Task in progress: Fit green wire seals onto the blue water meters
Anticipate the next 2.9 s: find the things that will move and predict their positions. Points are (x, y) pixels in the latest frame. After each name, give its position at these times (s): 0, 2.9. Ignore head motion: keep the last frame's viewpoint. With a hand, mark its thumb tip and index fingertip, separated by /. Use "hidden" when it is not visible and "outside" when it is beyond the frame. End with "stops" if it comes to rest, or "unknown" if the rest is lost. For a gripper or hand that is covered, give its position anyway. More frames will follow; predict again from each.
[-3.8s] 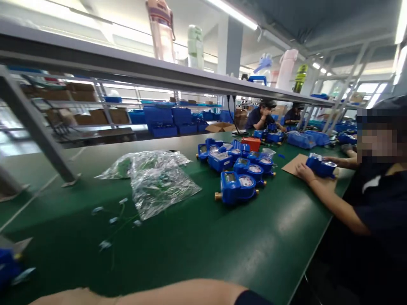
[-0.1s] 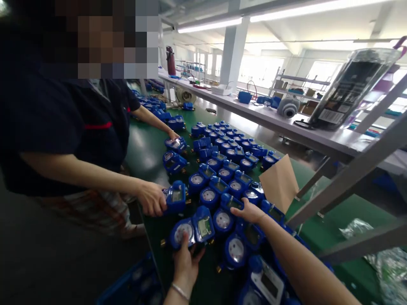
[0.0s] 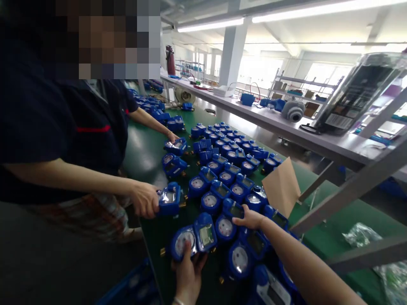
blue water meter: (193, 239) (244, 225)
blue water meter: (228, 221) (261, 196)
left hand: (190, 238)/(183, 240) (238, 230)/(229, 222)
right hand: (234, 218)/(242, 204) outside

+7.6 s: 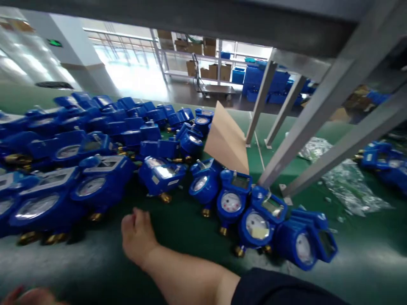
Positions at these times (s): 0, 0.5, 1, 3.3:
blue water meter: (232, 197) (227, 190) (233, 209) hidden
blue water meter with yellow dial sticker: (261, 220) (261, 220) (273, 224) hidden
blue water meter: (305, 241) (305, 232) (306, 226) hidden
right hand: (131, 226)/(137, 213) (334, 256)/(314, 250) (321, 225)/(310, 217) outside

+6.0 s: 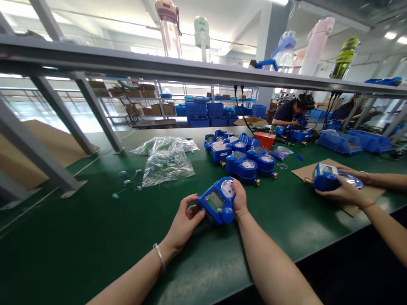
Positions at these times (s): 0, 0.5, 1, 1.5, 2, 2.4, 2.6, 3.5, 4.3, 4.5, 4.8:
blue water meter with exposed display: (219, 202) (219, 215) (211, 216) (181, 233) (170, 211) stops
green wire seal: hidden hidden hidden hidden (90, 178) outside (159, 298) (217, 234) (188, 239) stops
left hand: (205, 213)/(200, 199) (209, 239)/(197, 216) (190, 221)/(196, 209) (140, 193)/(143, 194) (84, 177)/(89, 182) outside (149, 301)/(150, 286) (166, 274)/(170, 252) (173, 253)/(184, 253) (173, 252)/(184, 250) (174, 250)/(185, 245)
right hand: (236, 180)/(230, 178) (263, 193)/(254, 192) unknown

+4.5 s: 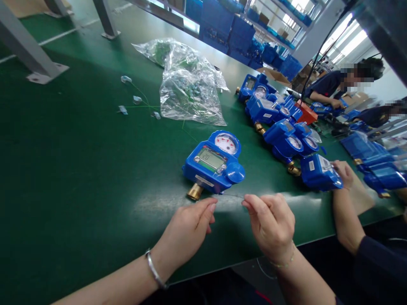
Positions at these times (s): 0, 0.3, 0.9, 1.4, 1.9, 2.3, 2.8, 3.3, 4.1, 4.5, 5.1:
green wire seal: (235, 197) (236, 198) (223, 196) (240, 215) (255, 222) (248, 217) (242, 218) (241, 219) (236, 221) (235, 221) (232, 217)
left hand: (214, 206)/(220, 204) (215, 204)/(220, 200) (220, 202)/(220, 208) (198, 237)/(196, 250) (230, 216)/(225, 226) (233, 226)/(228, 235) (227, 222)/(221, 232) (227, 223)/(221, 233) (227, 217)/(222, 205) (234, 220)/(227, 230) (232, 216)/(235, 212)
right hand: (247, 205)/(245, 199) (246, 206)/(244, 198) (231, 204)/(228, 198) (241, 220)/(240, 209) (255, 232)/(260, 209) (250, 228)/(260, 202) (241, 229)/(258, 205) (241, 231)/(259, 208) (234, 233)/(265, 214) (234, 229)/(269, 222) (229, 226)/(228, 221)

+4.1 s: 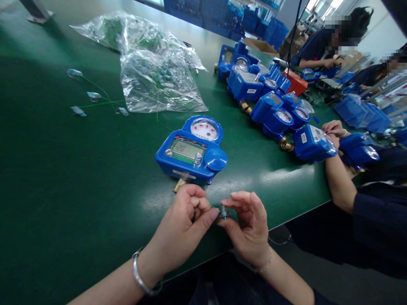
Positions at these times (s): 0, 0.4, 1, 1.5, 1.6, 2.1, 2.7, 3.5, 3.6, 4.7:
green wire seal: (223, 213) (221, 214) (220, 208) (218, 209) (220, 210) (219, 210) (221, 214) (222, 213) (219, 210) (212, 206)
left hand: (214, 210)/(208, 198) (220, 212)/(216, 223) (218, 208)/(222, 203) (218, 208)/(224, 216) (218, 209)/(223, 210) (217, 208)/(223, 212) (219, 212)/(226, 216) (221, 209)/(219, 227) (220, 208)/(217, 226) (214, 197)/(212, 217)
right hand: (224, 223)/(251, 201) (223, 220)/(251, 211) (218, 218)/(216, 213) (222, 215)/(216, 226) (222, 220)/(217, 216) (222, 216)/(214, 221) (223, 220)/(219, 228) (223, 219)/(219, 231) (222, 215)/(216, 228) (215, 217)/(212, 213)

